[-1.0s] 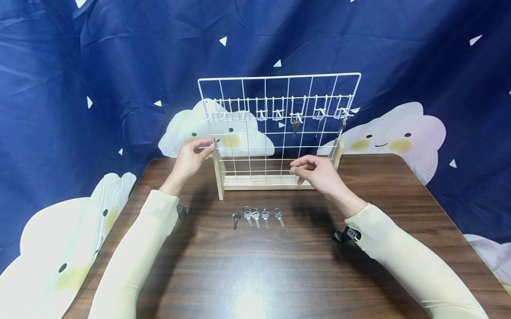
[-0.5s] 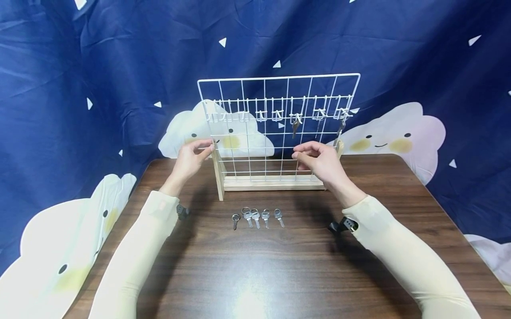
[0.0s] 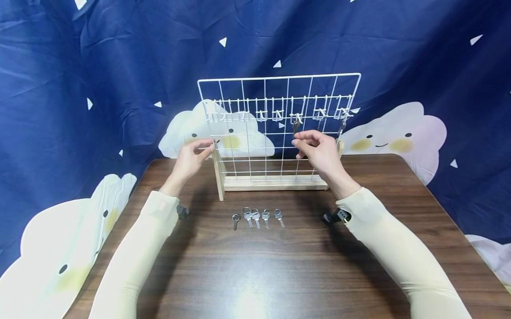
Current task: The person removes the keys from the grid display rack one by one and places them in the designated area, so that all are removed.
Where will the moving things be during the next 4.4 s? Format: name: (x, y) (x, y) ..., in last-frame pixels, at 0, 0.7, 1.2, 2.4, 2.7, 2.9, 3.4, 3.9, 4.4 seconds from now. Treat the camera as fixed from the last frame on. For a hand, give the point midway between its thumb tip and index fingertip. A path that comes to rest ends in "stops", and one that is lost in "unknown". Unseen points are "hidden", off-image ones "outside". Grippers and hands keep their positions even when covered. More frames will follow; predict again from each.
silver key with ring: (295, 126) (296, 127) (295, 131) (296, 133) (296, 136) (298, 137) (299, 140) (297, 151) (292, 170)
right hand: (300, 139) (304, 129) (302, 129) (302, 128) (305, 132) (306, 133) (307, 136) (305, 146) (300, 166)

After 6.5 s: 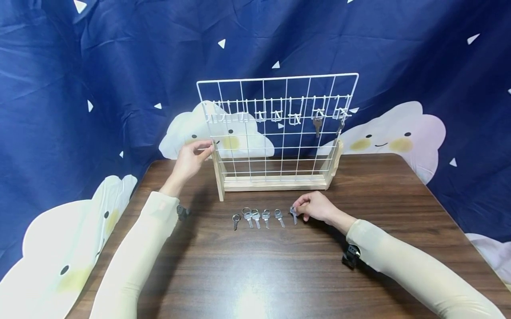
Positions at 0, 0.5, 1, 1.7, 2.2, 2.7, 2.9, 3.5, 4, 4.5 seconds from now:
right hand: (300, 210) (302, 212) (304, 211) (304, 202) (305, 193) (308, 183) (310, 177) (315, 163) (321, 147) (324, 133)

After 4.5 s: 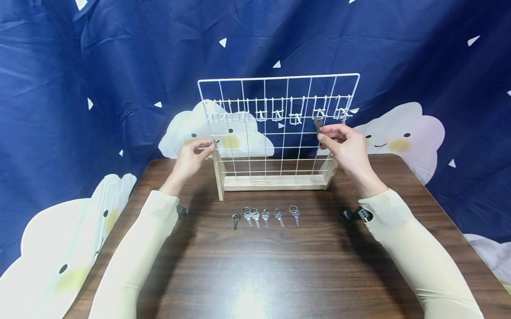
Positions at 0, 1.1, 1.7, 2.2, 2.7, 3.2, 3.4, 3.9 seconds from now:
silver key with ring: (318, 124) (316, 126) (317, 128) (319, 131) (315, 152) (312, 169) (311, 174) (311, 186)
right hand: (325, 133) (323, 123) (326, 124) (329, 129) (325, 149) (320, 165) (318, 170) (319, 184)

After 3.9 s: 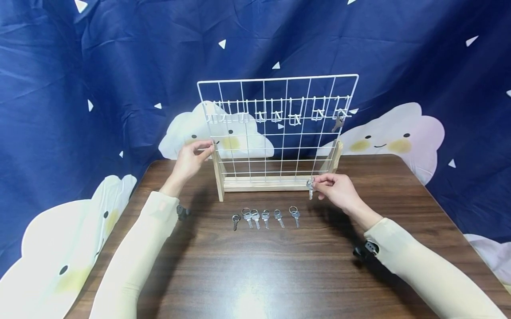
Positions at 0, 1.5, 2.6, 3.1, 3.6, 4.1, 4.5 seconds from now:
silver key with ring: (311, 187) (310, 215) stops
right hand: (318, 184) (318, 210) (323, 206) (325, 195) (329, 181) (338, 162) (347, 146)

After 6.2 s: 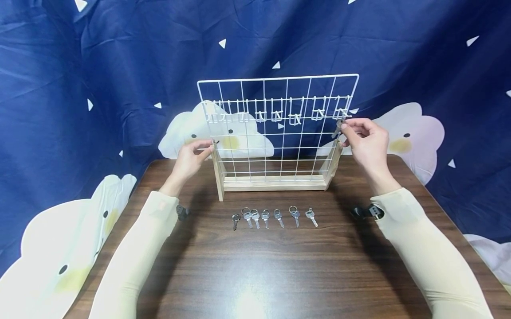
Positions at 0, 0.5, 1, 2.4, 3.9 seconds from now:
silver key with ring: (339, 128) (344, 128) (347, 132) (327, 182) (326, 213)
right hand: (348, 125) (353, 128) (357, 130) (335, 177) (333, 210)

